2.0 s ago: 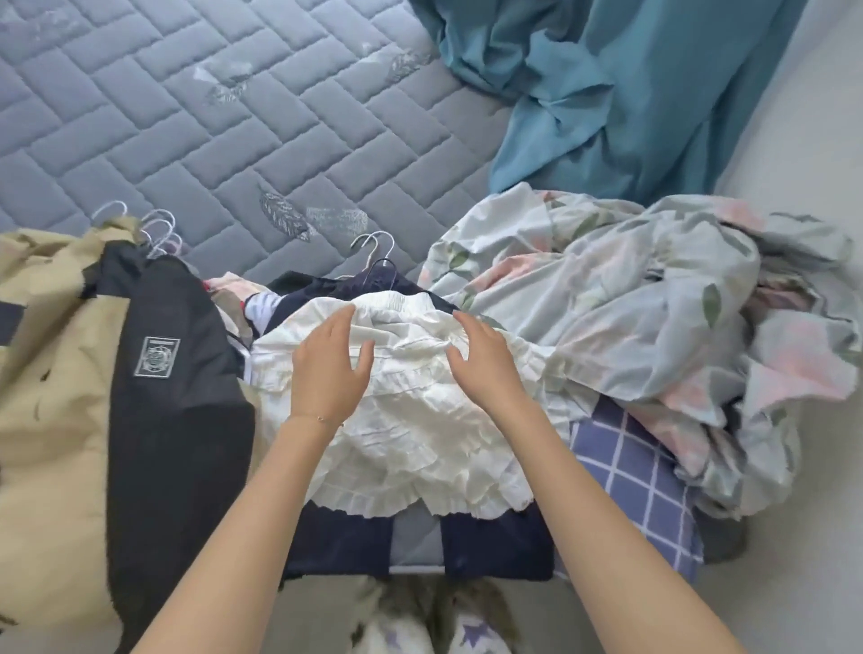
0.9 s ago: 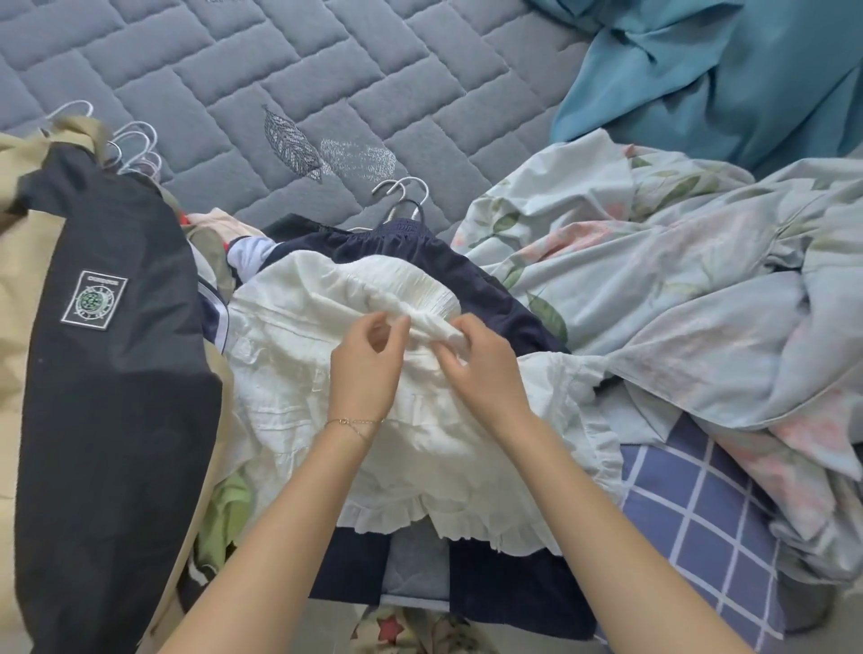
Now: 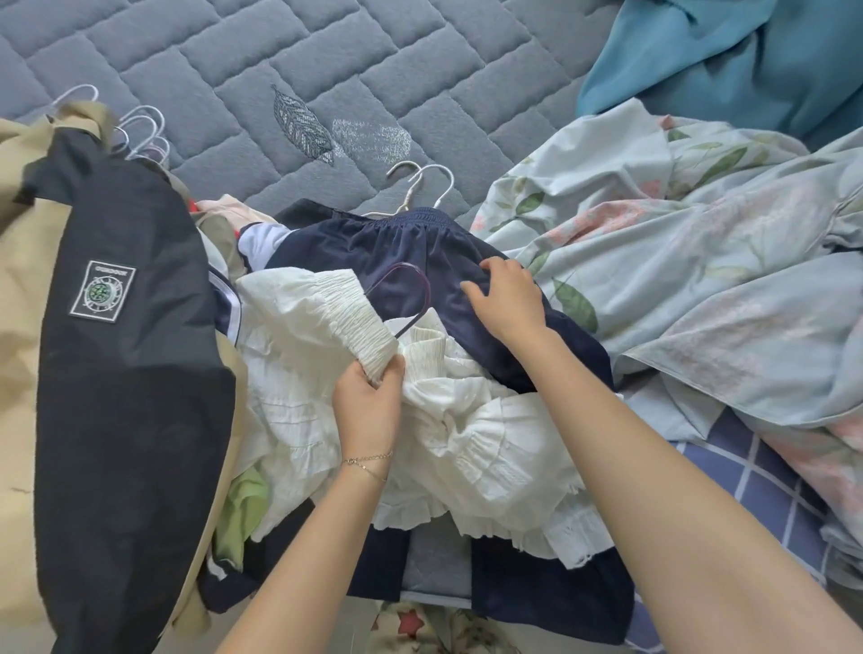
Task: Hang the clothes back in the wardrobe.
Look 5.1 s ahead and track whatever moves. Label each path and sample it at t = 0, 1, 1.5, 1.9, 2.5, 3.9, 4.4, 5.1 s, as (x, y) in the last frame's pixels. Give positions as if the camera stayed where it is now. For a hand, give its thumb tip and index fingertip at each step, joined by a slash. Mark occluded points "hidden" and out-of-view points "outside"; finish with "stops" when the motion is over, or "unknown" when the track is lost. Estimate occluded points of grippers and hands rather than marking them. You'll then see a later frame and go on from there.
white ruffled skirt: (418, 425) outside hidden hidden hidden hidden hidden hidden

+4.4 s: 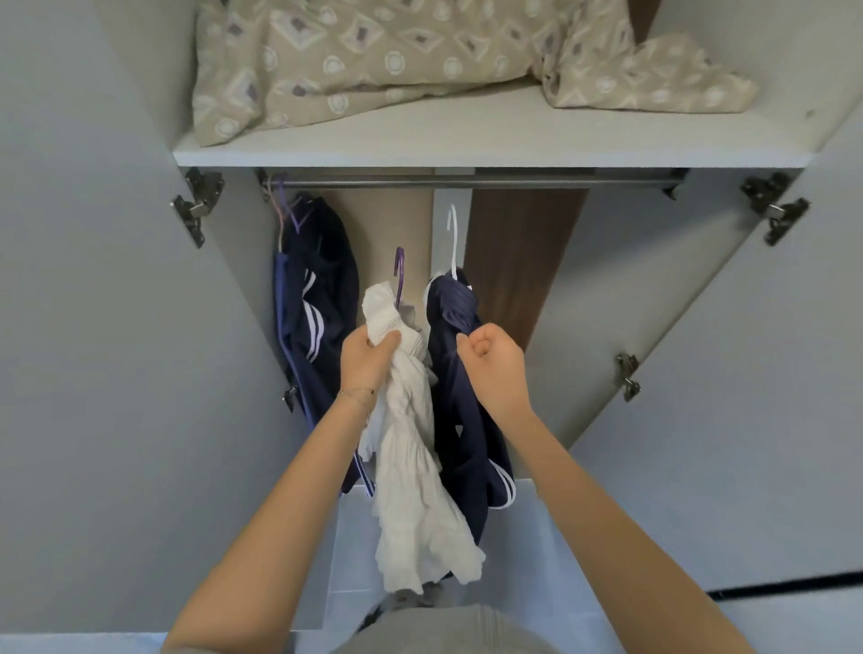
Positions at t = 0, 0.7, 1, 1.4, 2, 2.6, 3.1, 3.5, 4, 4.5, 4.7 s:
white ruffled skirt: (409, 445) (359, 349) (348, 331) (341, 329) (329, 341) (335, 355) (329, 335) (329, 335) (329, 335) hidden hidden
navy pants on white hanger: (462, 411) (415, 326) (401, 311) (392, 313) (380, 308) (362, 305) (350, 294) (358, 314) (358, 314) hidden hidden
left hand: (394, 337)/(394, 341) (336, 239)/(330, 242) (326, 232)/(321, 235) (312, 225)/(311, 228) (309, 239)/(302, 248) (313, 263)/(306, 251) (309, 327)/(298, 304) (259, 530)/(232, 499) outside unknown
right hand: (465, 338)/(477, 359) (420, 259)/(425, 273) (410, 249)/(416, 264) (395, 249)/(401, 263) (374, 245)/(383, 257) (342, 261)/(347, 268) (351, 299)/(348, 287) (313, 456)/(301, 429) outside unknown

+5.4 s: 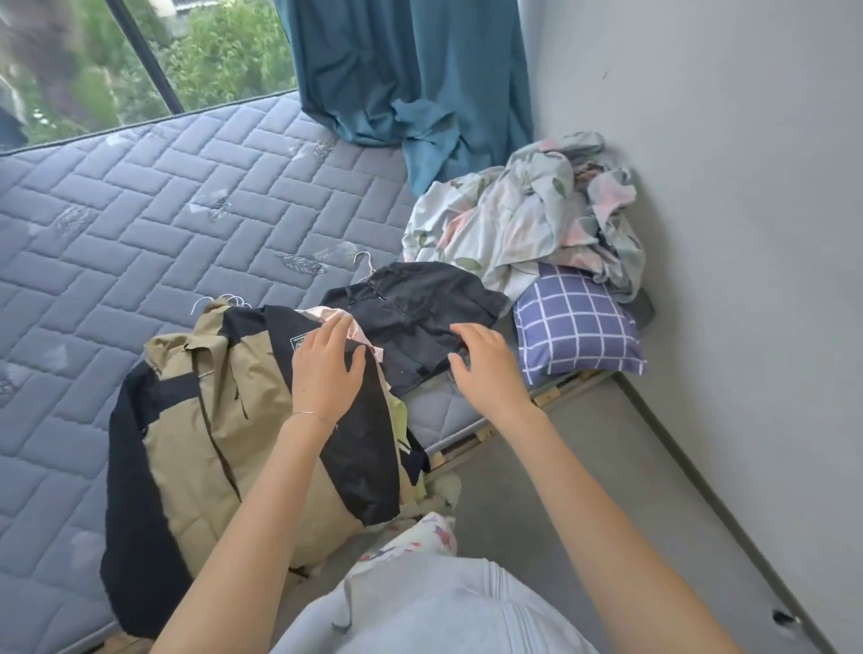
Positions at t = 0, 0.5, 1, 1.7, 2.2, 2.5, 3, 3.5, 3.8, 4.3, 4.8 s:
black denim skirt: (415, 317) (415, 317) (415, 317) (413, 323) (422, 290) (431, 257) (436, 266) (321, 593) outside outside hidden
left hand: (358, 347)/(347, 318) (377, 280)/(363, 262) (371, 303)/(355, 290) (349, 300)/(337, 300) (357, 276)/(352, 286) (371, 253)/(363, 259) (340, 266)/(327, 263) outside outside unknown
right hand: (455, 349)/(454, 321) (454, 264)/(450, 239) (404, 280)/(402, 260) (401, 280)/(409, 278) (413, 247)/(415, 240) (442, 216)/(445, 212) (444, 206)/(443, 202) (253, 544)/(247, 529) outside unknown

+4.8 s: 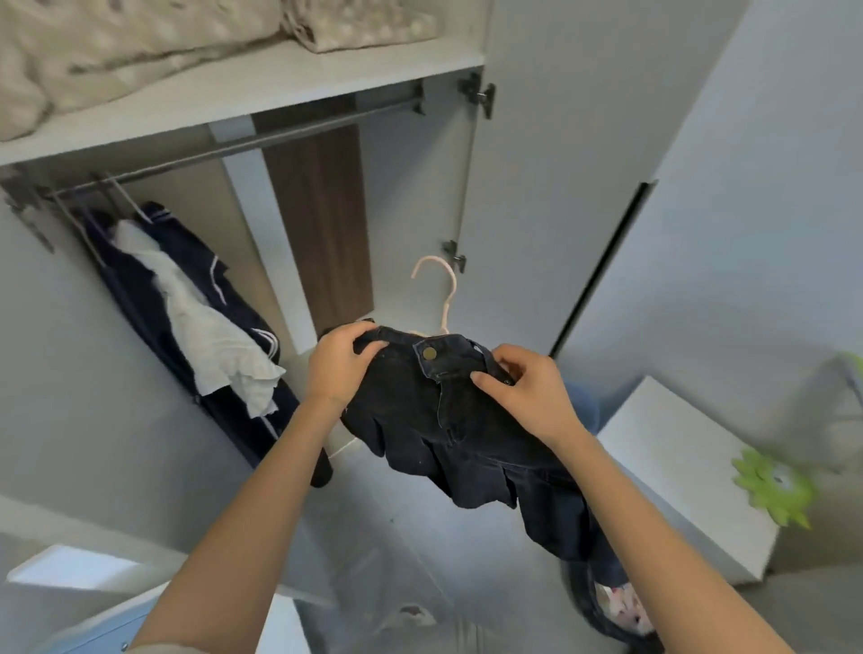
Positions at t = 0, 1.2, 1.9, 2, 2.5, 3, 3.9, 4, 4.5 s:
black denim skirt: (452, 425) (310, 284) (278, 287) (277, 285) (244, 298) (235, 288) stops
left hand: (382, 340)/(378, 329) (235, 274)/(215, 260) (214, 283)/(186, 269) (210, 286)/(182, 272) (207, 289)/(181, 278) (212, 300)/(184, 283) (330, 500)/(286, 513) (350, 562)/(303, 588) outside
right hand: (475, 375)/(490, 383) (263, 204)/(277, 211) (202, 216)/(204, 209) (196, 223)/(196, 214) (185, 253)/(191, 254) (256, 273)/(254, 262) (336, 428)/(299, 414) (346, 475)/(304, 469) outside

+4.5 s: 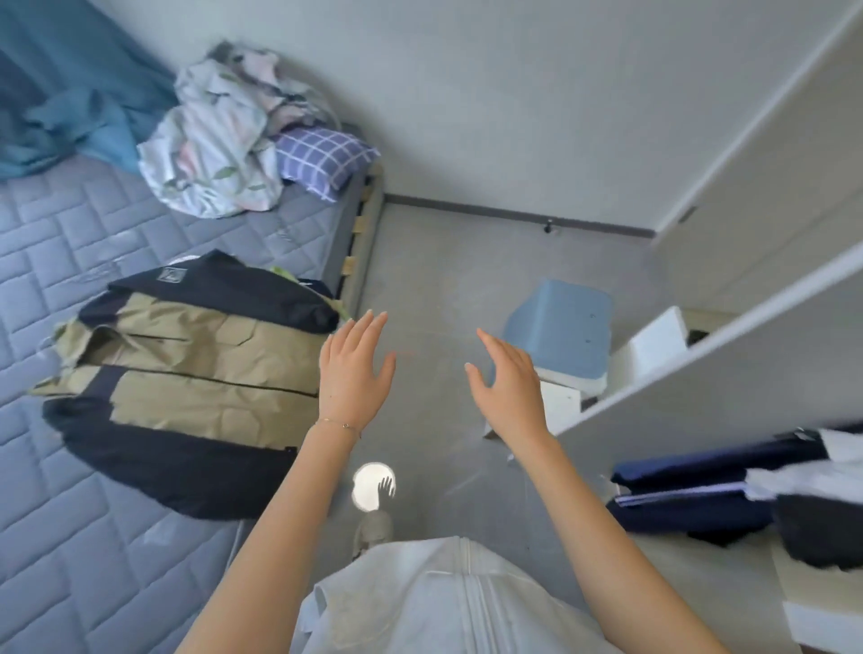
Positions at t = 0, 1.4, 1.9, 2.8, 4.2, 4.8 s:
khaki and black jacket: (196, 384) (196, 384) (196, 384) (205, 377) (226, 384) (222, 380)
navy and white jacket: hidden hidden (235, 206) hidden (189, 286) (176, 279)
left hand: (384, 351)/(374, 314) (167, 230)/(127, 223) (121, 250)/(84, 251) (129, 308)/(103, 313) (123, 344)/(120, 343) (122, 352)/(119, 359)
right hand: (466, 362)/(475, 327) (229, 186)/(210, 171) (155, 203)/(134, 196) (130, 298)/(136, 295) (161, 307)/(170, 306) (136, 297)/(145, 278)

